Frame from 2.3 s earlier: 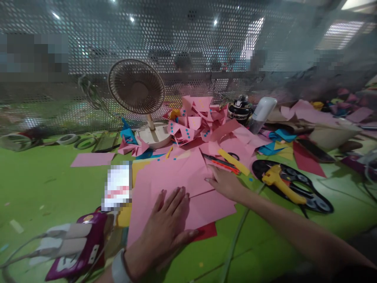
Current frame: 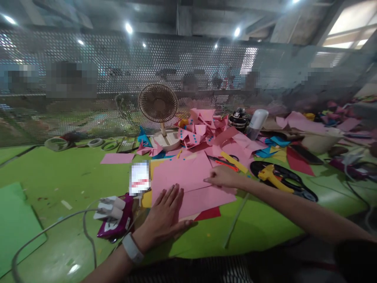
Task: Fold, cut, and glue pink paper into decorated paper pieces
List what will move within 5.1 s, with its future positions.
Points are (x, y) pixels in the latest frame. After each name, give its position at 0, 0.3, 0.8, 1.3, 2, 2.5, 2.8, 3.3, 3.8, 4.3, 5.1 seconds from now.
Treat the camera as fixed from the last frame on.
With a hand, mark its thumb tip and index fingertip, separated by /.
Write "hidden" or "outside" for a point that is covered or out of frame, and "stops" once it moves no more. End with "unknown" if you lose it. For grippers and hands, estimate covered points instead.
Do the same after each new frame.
pink paper sheet: (186, 175) (187, 174) (188, 174) (190, 176) (193, 177) (190, 183) (193, 177) (191, 175) stops
red utility knife: (224, 163) (224, 163) (224, 163) (224, 163) (224, 163) (224, 163) (224, 163) (222, 160) (223, 159) (224, 167) (228, 170)
left hand: (190, 224)/(185, 191) (183, 225)/(183, 194) (181, 226)/(181, 194) (173, 226)/(172, 198) (203, 189)/(189, 198) (172, 196)/(159, 207) (186, 183)/(180, 186) (207, 206)/(207, 183) (205, 205)/(204, 182) unknown
right hand: (205, 180)/(212, 183) (185, 194)/(196, 195) (207, 189)/(219, 191) (218, 185)/(229, 189) (218, 186)/(230, 190) (218, 186)/(231, 191) (218, 178)/(226, 184) (220, 163)/(222, 162) (226, 165)/(228, 163) (235, 170)/(230, 163) (238, 173)/(230, 168)

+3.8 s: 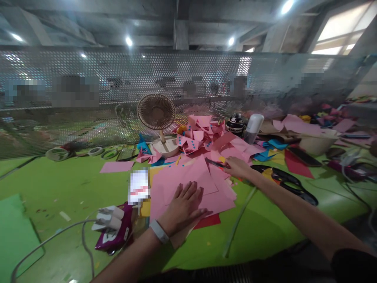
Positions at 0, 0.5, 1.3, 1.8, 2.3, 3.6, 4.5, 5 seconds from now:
red utility knife: (221, 164) (223, 172) (227, 175) (227, 172) (230, 179) (231, 187) (225, 192) (221, 195)
right hand: (225, 170)/(227, 168) (234, 175)/(229, 168) (237, 178)/(230, 173) (235, 176)/(228, 171) (237, 181)/(229, 177) (237, 192)/(229, 187) (231, 196)/(224, 192) (230, 199)/(223, 196)

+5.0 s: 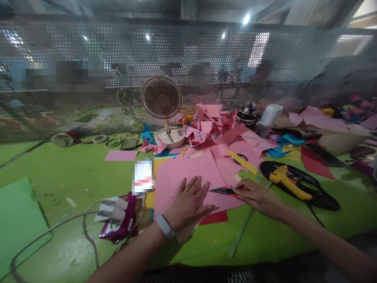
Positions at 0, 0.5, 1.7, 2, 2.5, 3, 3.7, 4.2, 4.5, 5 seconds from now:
red utility knife: (230, 192) (232, 189) (225, 192) (225, 193) (220, 192) (215, 193) (211, 195) (207, 197) (206, 199) (203, 198)
right hand: (238, 195)/(230, 192) (240, 193)/(232, 189) (234, 196)/(225, 192) (234, 197)/(224, 192) (225, 196)/(216, 190) (222, 198)/(212, 192) (215, 200)/(208, 192) (212, 203)/(204, 196) (213, 204)/(205, 198) (208, 204)/(200, 197)

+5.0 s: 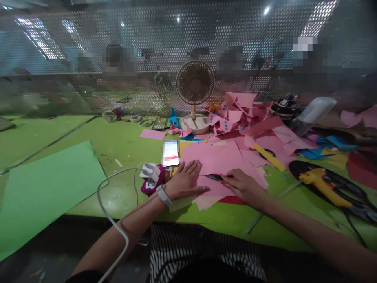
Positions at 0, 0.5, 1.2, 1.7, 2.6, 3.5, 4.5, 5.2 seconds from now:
red utility knife: (223, 179) (222, 179) (226, 183) (225, 182) (231, 181) (229, 175) (228, 176) (227, 179)
right hand: (227, 185)/(220, 178) (227, 185)/(219, 177) (229, 187)/(221, 180) (229, 187)/(221, 180) (234, 185)/(226, 179) (232, 179)/(224, 173) (232, 179)/(224, 175) (233, 183)/(224, 178)

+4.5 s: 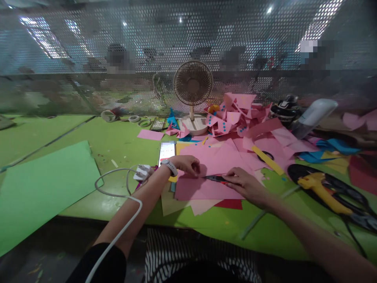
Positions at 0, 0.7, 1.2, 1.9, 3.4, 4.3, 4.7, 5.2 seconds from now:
pink paper sheet: (210, 163) (210, 164) (211, 162) (210, 162) (213, 164) (211, 166) (208, 169) (210, 171)
red utility knife: (223, 180) (222, 184) (263, 155) (273, 167) stops
left hand: (197, 179)/(200, 174) (195, 183)/(198, 173) (202, 172)/(197, 164) (205, 167)/(202, 167) unknown
right hand: (228, 183)/(220, 179) (229, 187)/(220, 182) (269, 161)/(264, 157) (225, 165)/(226, 155) (233, 151)/(233, 148) (224, 162)/(221, 163) (216, 167)/(209, 167) (218, 166)/(218, 169)

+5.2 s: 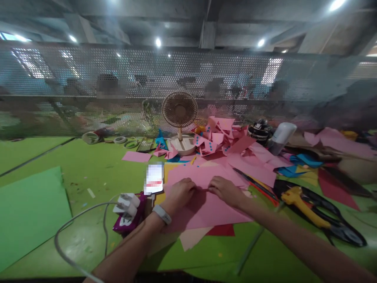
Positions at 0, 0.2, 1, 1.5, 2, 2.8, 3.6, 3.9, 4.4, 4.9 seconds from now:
pink paper sheet: (201, 193) (202, 193) (199, 188) (202, 184) (204, 184) (205, 179) (208, 178) (207, 179) stops
left hand: (194, 188)/(199, 189) (197, 187)/(196, 190) (182, 179)/(183, 177) (215, 211)/(209, 184) unknown
right hand: (209, 188)/(209, 191) (210, 188)/(211, 191) (211, 186)/(214, 190) (211, 187)/(214, 191) (212, 186)/(215, 190) (231, 187)/(234, 189) (242, 188)/(245, 189) (239, 175)/(237, 178) (210, 213)/(211, 188) (209, 212)/(211, 187)

